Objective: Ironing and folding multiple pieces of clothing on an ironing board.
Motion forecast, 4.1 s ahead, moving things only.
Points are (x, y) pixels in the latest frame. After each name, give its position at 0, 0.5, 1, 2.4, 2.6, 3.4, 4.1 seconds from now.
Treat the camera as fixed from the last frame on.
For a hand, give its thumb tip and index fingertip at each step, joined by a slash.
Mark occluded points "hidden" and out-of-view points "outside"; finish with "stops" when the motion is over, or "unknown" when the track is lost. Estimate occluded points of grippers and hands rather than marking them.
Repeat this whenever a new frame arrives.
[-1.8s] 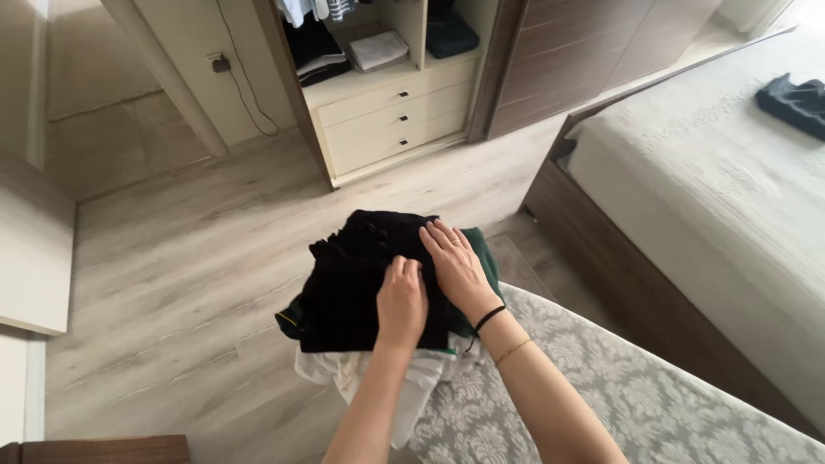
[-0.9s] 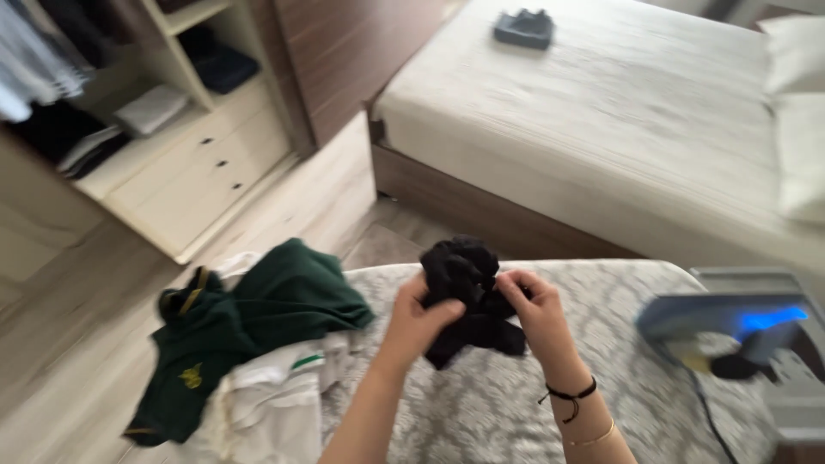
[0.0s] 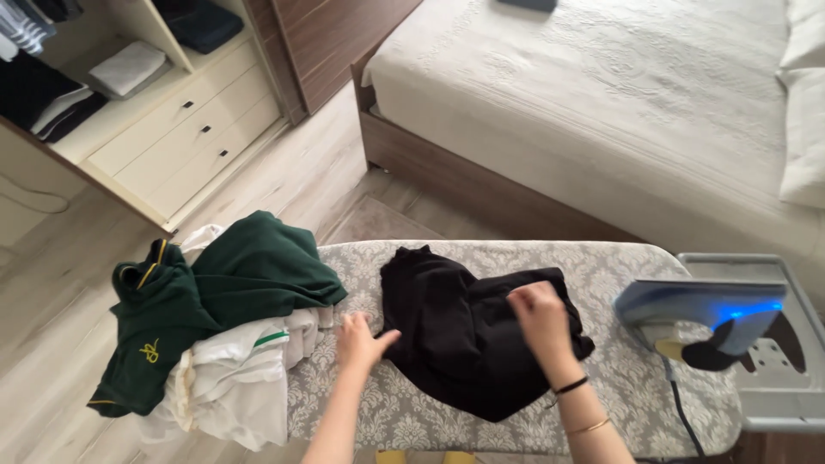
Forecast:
black sleeveless top: (470, 335) (488, 362) (503, 352) (487, 137) (514, 179) (466, 319) (459, 299)
left hand: (395, 326)/(364, 315) (454, 323)/(445, 306) (497, 258)/(496, 234) (260, 101)/(253, 82) (240, 214)/(244, 190) (369, 289)/(366, 284) (387, 263)/(380, 245)
right hand: (511, 295)/(516, 293) (462, 314)/(446, 280) (487, 288)/(486, 227) (797, 86)/(802, 69) (807, 228)/(800, 219) (563, 289)/(560, 284) (521, 250)/(529, 240)

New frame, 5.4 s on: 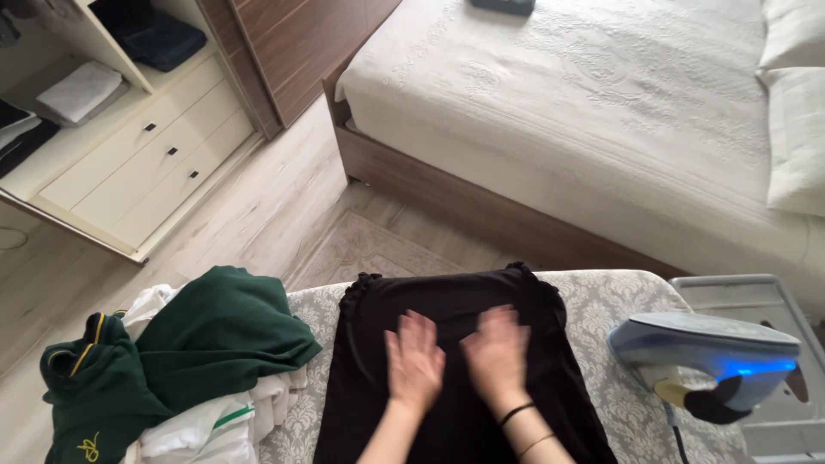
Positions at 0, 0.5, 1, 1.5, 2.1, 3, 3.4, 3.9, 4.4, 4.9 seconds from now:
blue steam iron: (703, 361) (703, 361) (703, 361) (677, 340) (426, 409) (367, 367) (371, 433) outside (486, 329) (500, 463)
left hand: (438, 351)/(424, 319) (471, 412)/(458, 372) (597, 444)/(600, 406) (715, 456)/(691, 385) (342, 384)/(331, 380) (336, 418)/(326, 426) (308, 457)/(299, 454) (329, 397)/(329, 392) (409, 424)/(388, 386) (421, 385)/(409, 352)
right hand: (479, 337)/(503, 312) (483, 384)/(502, 353) (671, 412)/(705, 418) (679, 382)/(705, 383) (419, 396)/(422, 350) (362, 353)/(363, 311) (370, 431)/(355, 382) outside/(362, 424) (482, 312)/(486, 273) outside/(476, 425)

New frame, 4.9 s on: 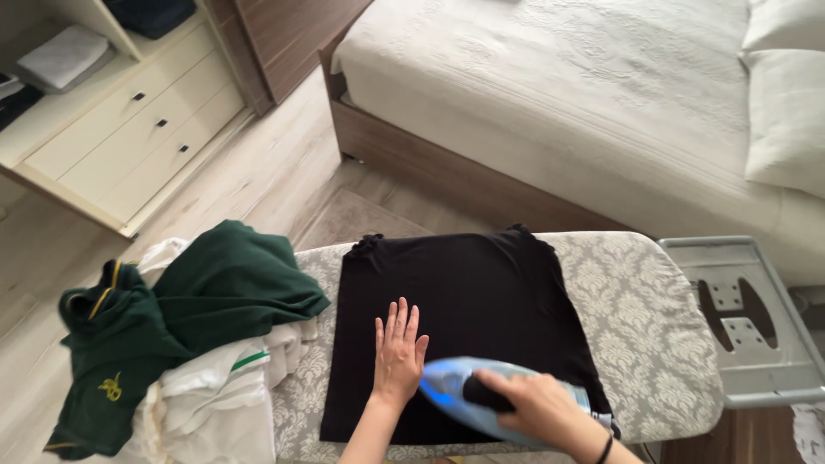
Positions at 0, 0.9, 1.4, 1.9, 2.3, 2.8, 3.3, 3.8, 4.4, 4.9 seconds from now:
black sleeveless top: (462, 329) (462, 329) (462, 329) (462, 329) (462, 329) (462, 329) (462, 329) (459, 341) (467, 347) (458, 369)
blue steam iron: (503, 400) (568, 344) (561, 336) (429, 305) (418, 387) (523, 345) (627, 322) (654, 324) stops
left hand: (426, 337)/(414, 307) (481, 367)/(462, 328) (465, 364)/(443, 327) (381, 371)/(362, 347) (345, 345)/(339, 324) (440, 349)/(430, 327) (408, 340)/(397, 324) (353, 326)/(335, 326) (341, 369)/(338, 351) (353, 460)/(352, 443)
right hand: (502, 414)/(480, 370) (571, 325)/(590, 295) (561, 317)/(579, 285) (416, 297)/(414, 258) (399, 400)/(377, 359) (523, 343)/(522, 298) (624, 308)/(641, 273) (556, 300)/(570, 300) (596, 344)/(605, 339) (595, 445)/(597, 410)

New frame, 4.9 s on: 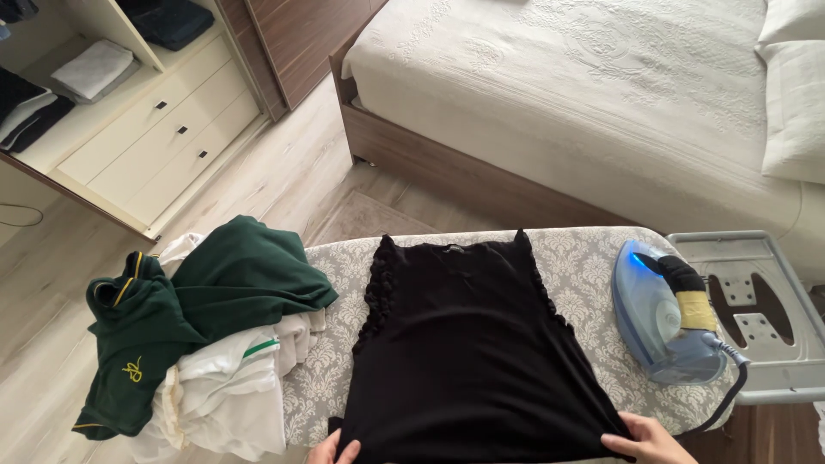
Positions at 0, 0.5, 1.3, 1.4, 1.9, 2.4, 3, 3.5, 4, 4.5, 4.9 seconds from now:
black sleeveless top: (464, 354) (465, 354) (469, 304) (471, 296) (466, 295) (476, 280) (459, 301) stops
blue steam iron: (665, 313) (665, 313) (665, 313) (665, 313) (665, 313) (665, 313) (670, 322) (544, 355) (521, 293) (513, 324) (502, 330)
left hand: (360, 442)/(359, 427) (350, 442)/(346, 433) (422, 264)/(425, 244) (440, 259)/(439, 246) (436, 239)/(431, 239) (471, 260)/(460, 251) (522, 251)/(515, 244) (521, 245)/(524, 247) (458, 239)/(449, 235) (434, 254)/(426, 246) (436, 255)/(425, 246)
right hand: (605, 435)/(608, 401) (597, 420)/(610, 412) (516, 246)/(513, 239) (510, 248)/(501, 240) (485, 234)/(493, 238) (534, 216)/(532, 218) (668, 299)/(680, 305) (544, 348)/(567, 319) (512, 260)/(533, 238) (507, 302)/(521, 275) (493, 312)/(508, 282)

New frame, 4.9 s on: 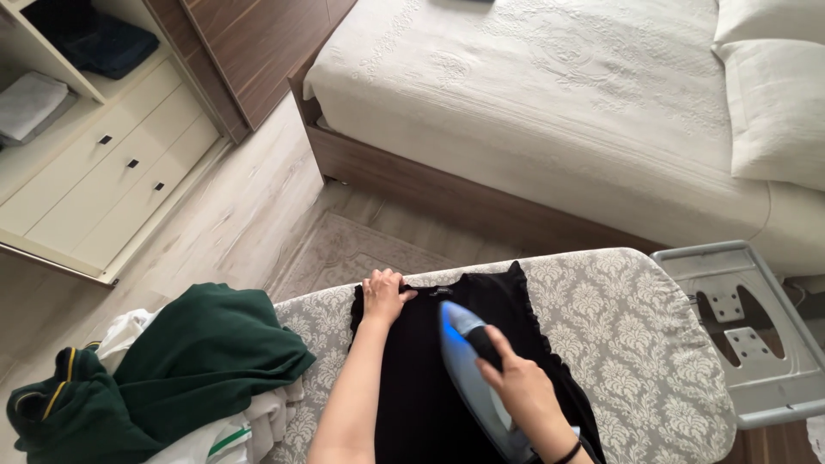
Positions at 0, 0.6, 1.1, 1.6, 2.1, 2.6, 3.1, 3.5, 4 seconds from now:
blue steam iron: (490, 376) (450, 387) (405, 332) (388, 348) (394, 384) (385, 412) (531, 377) (527, 316) (543, 362)
left hand: (414, 293)/(402, 284) (383, 295)/(367, 292) (338, 296)/(331, 298) (349, 360)/(341, 360) (341, 384)/(324, 372) (302, 387)/(292, 377) (422, 390)/(401, 355) stops
right hand: (479, 365)/(493, 327) (438, 385)/(444, 339) (383, 309)/(394, 276) (367, 333)/(371, 298) (370, 375)/(369, 333) (364, 417)/(354, 372) (525, 354)/(539, 320) (522, 281)/(543, 260) (530, 333)/(548, 305)

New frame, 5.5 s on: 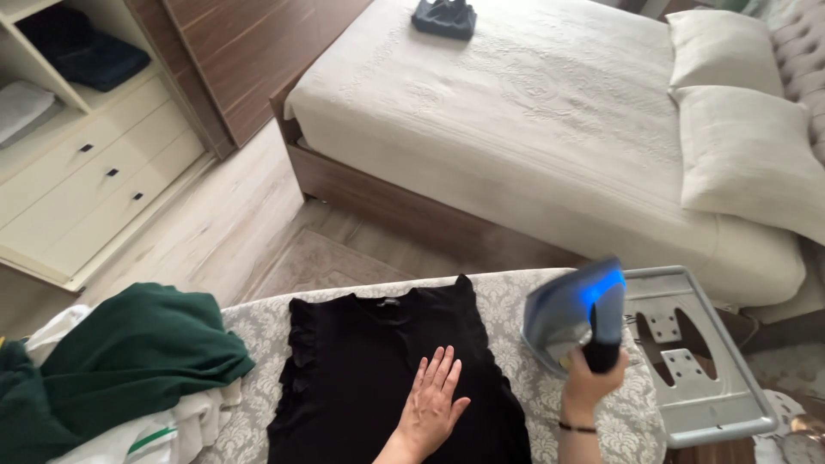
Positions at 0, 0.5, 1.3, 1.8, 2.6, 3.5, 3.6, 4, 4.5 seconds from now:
black sleeveless top: (393, 380) (393, 380) (389, 375) outside outside (229, 368) (220, 387) (256, 282) (248, 300)
blue steam iron: (577, 320) (573, 339) stops
left hand: (468, 397)/(458, 359) (372, 340)/(367, 327) (324, 302)/(325, 298) (261, 397)/(253, 395) (302, 314)/(283, 281) (258, 187)/(252, 188) (267, 195)/(255, 187) (278, 152)/(250, 145) (284, 161)/(253, 156)
right hand: (576, 344)/(598, 349) (541, 362)/(555, 356) (450, 291)/(446, 286) (491, 432)/(493, 440) (384, 239)/(412, 234) (462, 166)/(470, 145) (446, 176)/(455, 157) (495, 141)/(494, 129) (513, 119)/(523, 109)

